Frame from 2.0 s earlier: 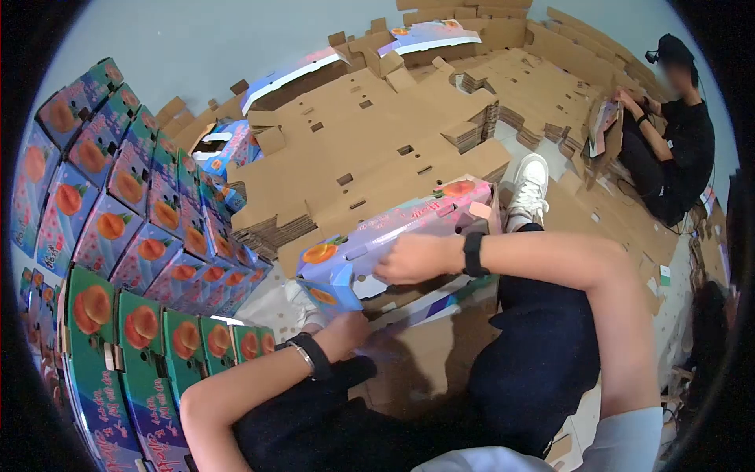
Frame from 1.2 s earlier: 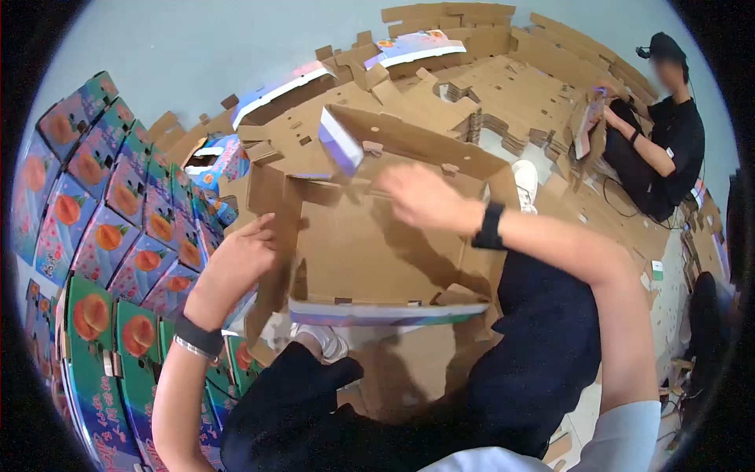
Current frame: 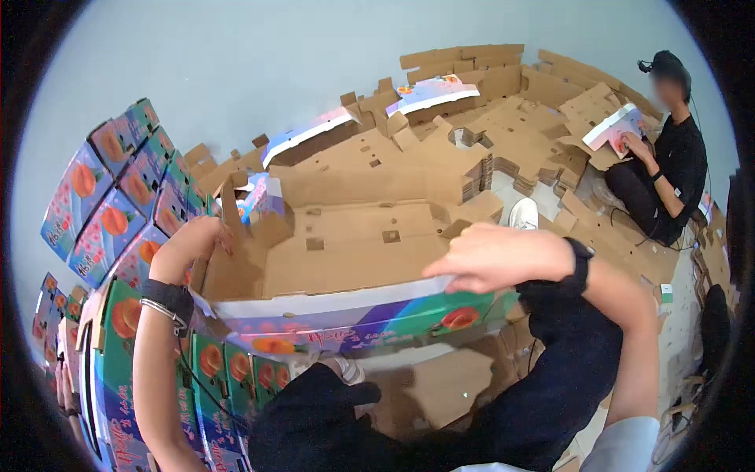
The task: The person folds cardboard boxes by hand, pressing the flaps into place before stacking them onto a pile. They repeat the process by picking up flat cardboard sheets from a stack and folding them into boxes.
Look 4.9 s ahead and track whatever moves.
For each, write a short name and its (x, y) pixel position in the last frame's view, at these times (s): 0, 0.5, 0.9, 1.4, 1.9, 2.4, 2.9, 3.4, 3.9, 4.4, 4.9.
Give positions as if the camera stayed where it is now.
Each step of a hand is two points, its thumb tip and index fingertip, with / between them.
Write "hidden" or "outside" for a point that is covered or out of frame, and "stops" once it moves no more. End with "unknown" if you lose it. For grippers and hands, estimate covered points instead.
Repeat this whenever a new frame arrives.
peach-print cardboard box: (354, 265) (349, 161) (331, 140) (359, 216) (346, 195) (372, 201) (369, 203) (350, 193) stops
peach-print cardboard box: (113, 378) (113, 378) (113, 378) (113, 378) (113, 378) (113, 378) (113, 378) (113, 378) (80, 377) (76, 359) (298, 179)
left hand: (218, 249)/(224, 253) (176, 173)/(179, 171) (167, 180)/(162, 177) (275, 273)/(292, 278) (248, 231)/(261, 234) (321, 282)/(305, 278) (311, 296)/(307, 297) (214, 412)/(197, 392) unknown
right hand: (453, 290)/(430, 275) (514, 52)/(497, 30) (535, 80)/(516, 65) (452, 259)/(434, 245) (432, 253)/(417, 222) (447, 238)/(446, 220) (477, 222)/(482, 215) (419, 365)/(418, 360) (432, 357)/(432, 351) (430, 356)/(428, 348) (426, 356)/(421, 346)

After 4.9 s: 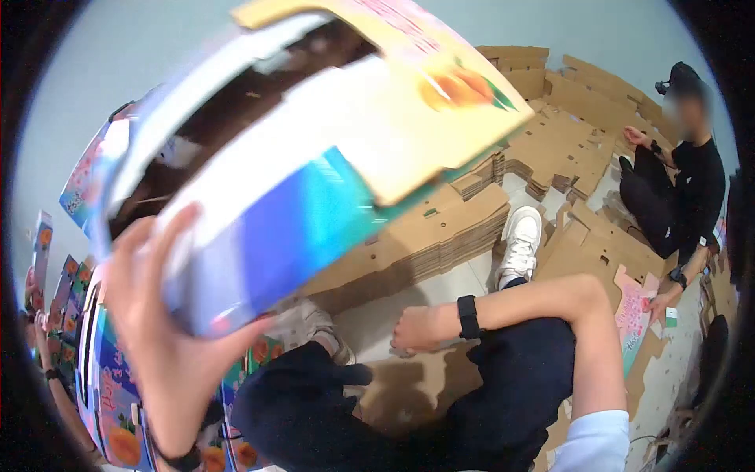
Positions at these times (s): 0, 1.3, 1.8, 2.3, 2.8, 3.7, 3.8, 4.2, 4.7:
peach-print cardboard box: (301, 165) (377, 252) (388, 273) (369, 274) (359, 279) (387, 207) (384, 198) (381, 189) (345, 93)
left hand: (257, 318)/(184, 215) (347, 286)/(344, 271) (339, 251)/(329, 231) (271, 235)/(269, 210) (305, 336)/(301, 320) (330, 295)/(339, 271) (330, 291)/(338, 264) (318, 261)/(323, 238) (232, 139)/(237, 106)
right hand: (409, 348)/(407, 338) (389, 259)/(404, 245) (402, 217)/(405, 212) (412, 196)/(401, 187) (416, 313)/(411, 292) (475, 241)/(461, 232) (468, 236)/(453, 225) (462, 206)/(442, 195) (447, 58)/(420, 37)

